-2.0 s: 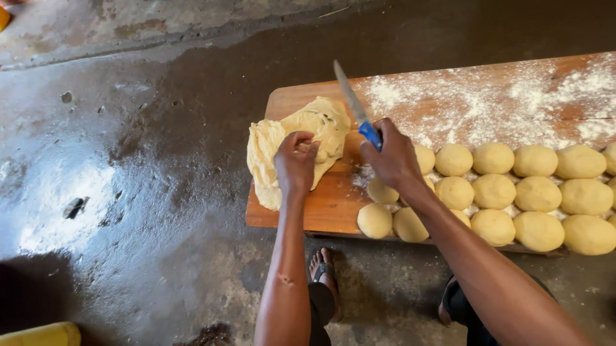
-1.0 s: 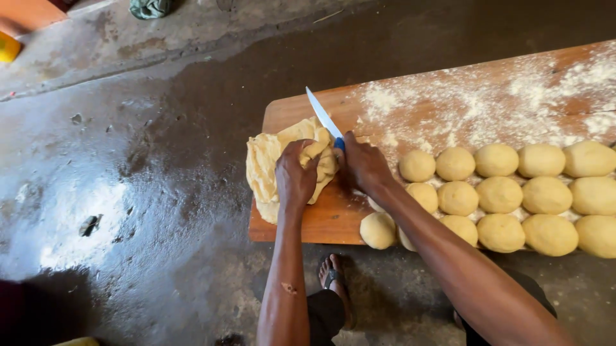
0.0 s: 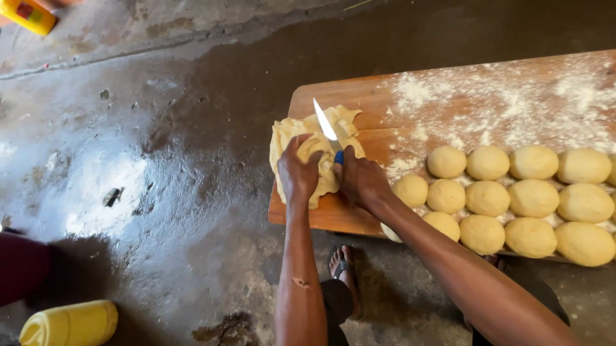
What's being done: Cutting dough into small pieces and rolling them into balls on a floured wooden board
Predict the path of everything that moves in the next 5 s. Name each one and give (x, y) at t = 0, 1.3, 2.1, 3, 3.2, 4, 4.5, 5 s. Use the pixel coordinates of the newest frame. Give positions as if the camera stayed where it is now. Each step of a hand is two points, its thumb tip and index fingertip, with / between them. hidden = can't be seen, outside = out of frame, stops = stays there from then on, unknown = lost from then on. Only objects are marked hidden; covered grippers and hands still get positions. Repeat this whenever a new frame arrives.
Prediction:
knife with blue handle: (330, 135) (364, 135) stops
small dough ball: (314, 150) (330, 134) (360, 141) (357, 132) (366, 129) (376, 130) (381, 131) (387, 130)
left hand: (322, 153)/(312, 136) (328, 140)/(328, 121) (366, 140)/(359, 124) (351, 145)/(346, 117) (359, 134)/(357, 106) (377, 130)/(372, 110) (388, 136)/(383, 114) (395, 135)/(396, 106)
right hand: (335, 167)/(348, 158) (347, 159)/(347, 146) (373, 145)/(378, 129) (374, 147)/(373, 130) (372, 144)/(378, 129) (381, 137)/(393, 120) (388, 141)/(396, 126) (404, 142)/(406, 123)

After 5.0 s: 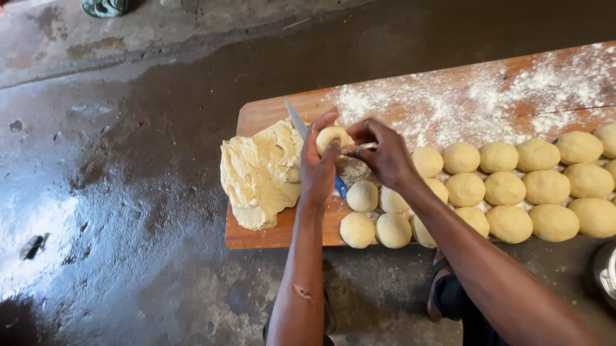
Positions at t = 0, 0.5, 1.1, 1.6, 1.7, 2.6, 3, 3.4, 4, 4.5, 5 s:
knife with blue handle: (316, 148) (316, 148) (316, 148) (316, 148) (316, 148) (316, 148) (316, 148) (311, 145) (313, 146) (317, 139) (312, 121)
small dough ball: (333, 140) (331, 142) (339, 145) (340, 142) (335, 145) (343, 145) (364, 145) (359, 165) stops
left hand: (340, 144)/(338, 117) (337, 145)/(332, 125) (349, 144)/(342, 126) (340, 144)/(337, 121) (339, 144)/(335, 124) (317, 128)/(340, 123) (367, 150)/(355, 129) (351, 163)/(345, 152) (322, 149)/(323, 142) (318, 180)/(299, 150) (308, 181)/(292, 151)
right hand: (351, 150)/(349, 132) (343, 153)/(348, 132) (348, 152)/(350, 138) (350, 146)/(355, 133) (344, 152)/(349, 133) (345, 155)/(353, 131) (372, 149)/(374, 130) (396, 129)/(395, 119) (349, 147)/(349, 142) (312, 172)/(324, 171) (307, 148)/(311, 152)

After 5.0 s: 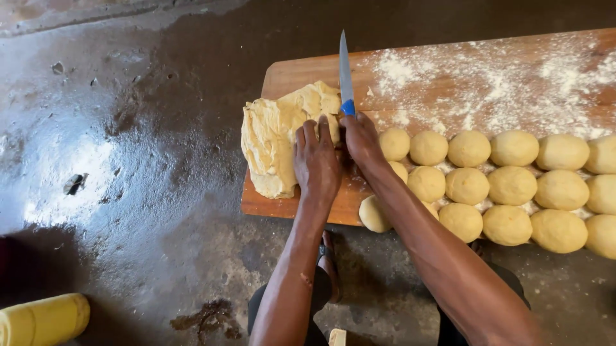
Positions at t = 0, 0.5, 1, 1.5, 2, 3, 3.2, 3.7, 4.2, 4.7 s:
knife with blue handle: (346, 88) (320, 104) (309, 155) (271, 176) (332, 120) stops
small dough ball: hidden (303, 132) (268, 132) (250, 122) (310, 140) (369, 127) (380, 125) (365, 124) (351, 121) (357, 123)
left hand: (334, 155)/(321, 121) (319, 139)/(306, 123) (268, 135)/(258, 120) (241, 125)/(235, 108) (286, 116)/(300, 119) (365, 127)/(371, 97) (389, 129)/(387, 117) (364, 125)/(369, 90) (354, 123)/(356, 105) (363, 128)/(359, 106)
right hand: (338, 119)/(341, 124) (320, 137)/(331, 145) (316, 194)/(325, 207) (285, 205)/(285, 223) (336, 134)/(328, 134) (373, 141)/(383, 117) (387, 133)/(394, 116) (370, 140)/(377, 115) (371, 139)/(367, 132) (374, 127)/(373, 114)

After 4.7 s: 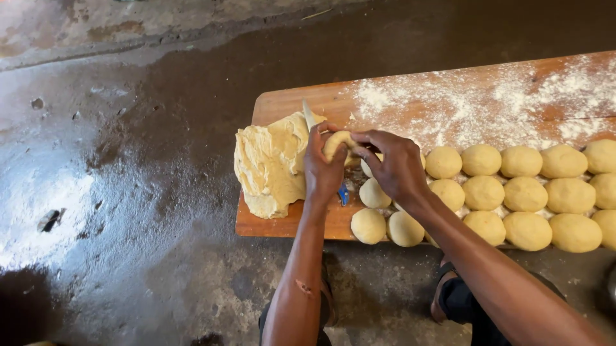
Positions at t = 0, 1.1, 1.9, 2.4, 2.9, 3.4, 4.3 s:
small dough ball: (340, 144) (332, 139) (349, 133) (351, 133) (331, 142) (279, 135) (341, 138)
left hand: (345, 148)/(340, 130) (337, 141)/(331, 124) (358, 137)/(352, 114) (353, 143)/(352, 113) (337, 140)/(332, 125) (287, 137)/(278, 122) (347, 138)/(340, 119)
right hand: (355, 147)/(353, 136) (348, 144)/(349, 136) (365, 143)/(363, 130) (357, 138)/(367, 129) (346, 144)/(345, 142) (323, 173)/(314, 165) (355, 144)/(356, 130)

